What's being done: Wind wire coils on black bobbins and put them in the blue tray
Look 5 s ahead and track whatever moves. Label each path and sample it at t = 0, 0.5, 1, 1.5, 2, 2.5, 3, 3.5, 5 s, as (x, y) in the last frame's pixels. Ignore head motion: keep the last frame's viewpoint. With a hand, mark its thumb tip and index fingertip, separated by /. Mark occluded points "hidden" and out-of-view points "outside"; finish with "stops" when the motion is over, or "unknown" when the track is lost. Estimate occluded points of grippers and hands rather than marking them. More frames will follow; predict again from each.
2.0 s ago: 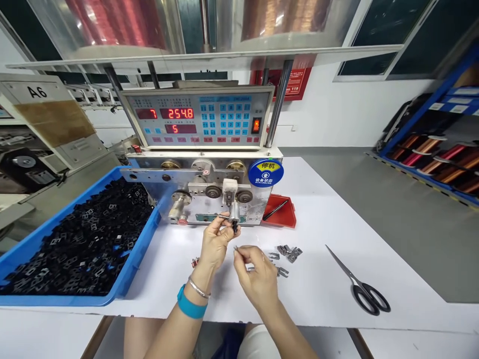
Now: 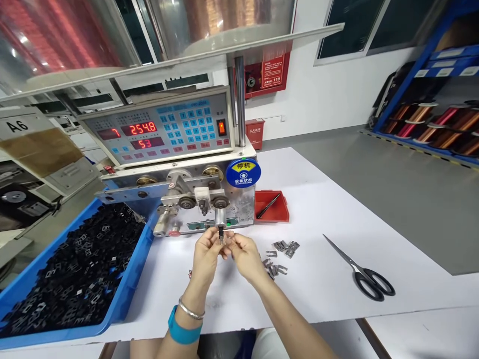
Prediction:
left hand: (227, 233)/(225, 231) (214, 235)/(211, 240) (219, 229)/(210, 237) (215, 226)/(207, 233) (212, 221)/(204, 227) (213, 218)/(204, 226) (214, 216)/(203, 224) (197, 221)/(194, 222) (178, 276)/(177, 271)
right hand: (227, 234)/(229, 250) (227, 230)/(220, 215) (228, 229)/(218, 217) (228, 230)/(217, 217) (228, 230)/(218, 216) (228, 230)/(218, 216) (227, 230)/(218, 217) (228, 230)/(217, 217) (227, 235)/(233, 245)

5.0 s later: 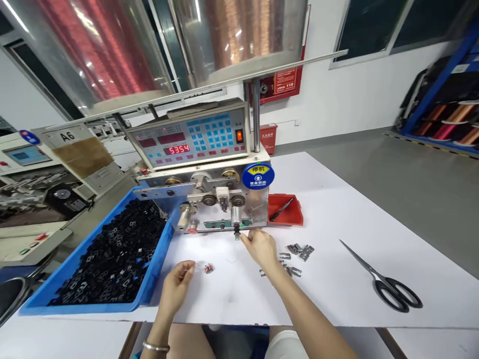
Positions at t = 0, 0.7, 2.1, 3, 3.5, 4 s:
bobbin with red wire coil: (209, 268) (200, 278) outside hidden hidden hidden
left hand: (196, 269)/(195, 265) (201, 280)/(204, 279) outside unknown
right hand: (241, 235)/(246, 245) (220, 286)/(212, 275) (200, 260)/(213, 238) (217, 326)/(209, 299) outside/(223, 357) (272, 249)/(277, 251)

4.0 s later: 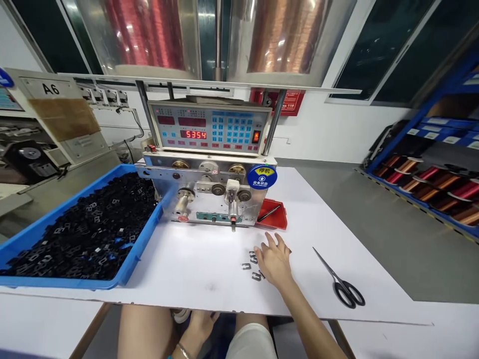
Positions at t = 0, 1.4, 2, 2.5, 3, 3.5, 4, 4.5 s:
right hand: (258, 245)/(261, 248) (198, 355)/(189, 334) (262, 275)/(256, 270) (241, 242)/(237, 245) (244, 217)/(240, 221) (244, 208)/(239, 216) (234, 221)/(237, 228) (240, 227)/(242, 234)

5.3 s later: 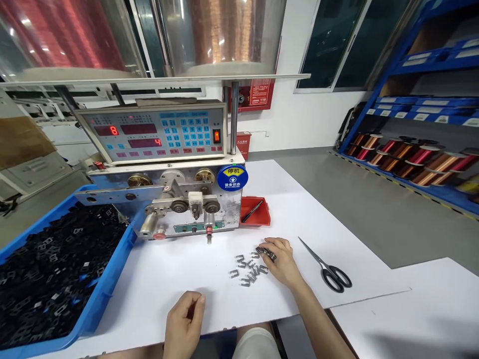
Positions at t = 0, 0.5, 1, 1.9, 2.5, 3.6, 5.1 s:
U-shaped metal clip: hidden (258, 248) (249, 242) (248, 243) stops
right hand: (265, 253)/(259, 247) (259, 249)/(254, 245) (248, 237)/(244, 233) (248, 243)/(244, 242) (260, 235)/(255, 236) (271, 244)/(264, 245) (262, 254)/(264, 258)

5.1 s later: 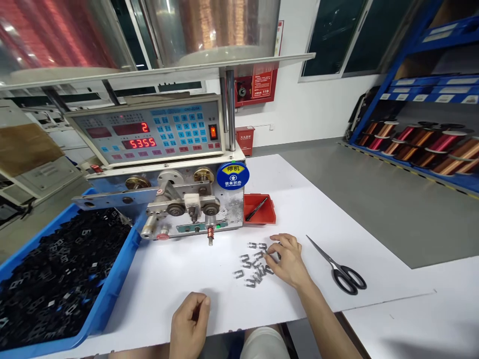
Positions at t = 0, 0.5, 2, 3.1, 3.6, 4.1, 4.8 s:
black bobbin: (210, 232) (210, 232) (217, 280) (220, 283) (215, 292) (217, 292) (214, 285)
U-shaped metal clip: hidden hidden hidden (268, 267) (258, 291) (230, 293) (220, 285)
left hand: (209, 297)/(209, 311) (202, 231)/(207, 235) (213, 279)/(214, 275) (218, 284)/(221, 272) (215, 293)/(218, 279) (217, 294)/(220, 280) (217, 290)/(216, 275)
right hand: (266, 253)/(270, 258) (226, 242)/(223, 248) (216, 280)/(222, 281) (278, 272)/(264, 258) (261, 289)/(255, 282) (229, 297)/(224, 284) (222, 288)/(216, 291)

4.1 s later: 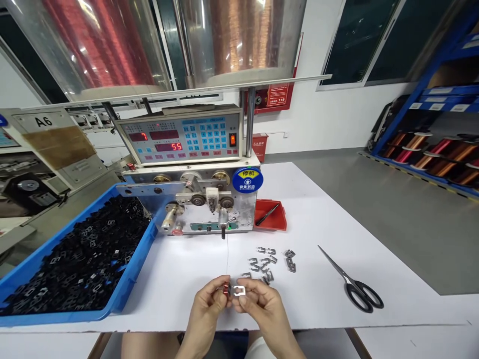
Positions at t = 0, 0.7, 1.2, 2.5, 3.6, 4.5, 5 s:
black bobbin: (226, 289) (223, 282) (225, 275) (226, 287) (243, 273) (240, 278) (234, 284)
U-shaped metal clip: (239, 290) (229, 282) (229, 275) hidden hidden hidden hidden
left hand: (226, 289)/(229, 278) (227, 286)/(226, 272) (224, 278)/(226, 266) (236, 294)/(235, 284) (246, 267)/(246, 268) (248, 265)/(243, 275) (242, 270)/(241, 277)
right hand: (239, 293)/(234, 282) (232, 285)/(226, 287) (229, 278)/(234, 286) (225, 284)/(232, 282) (244, 272)/(245, 276) (237, 252)/(237, 257) (351, 287)/(342, 283)

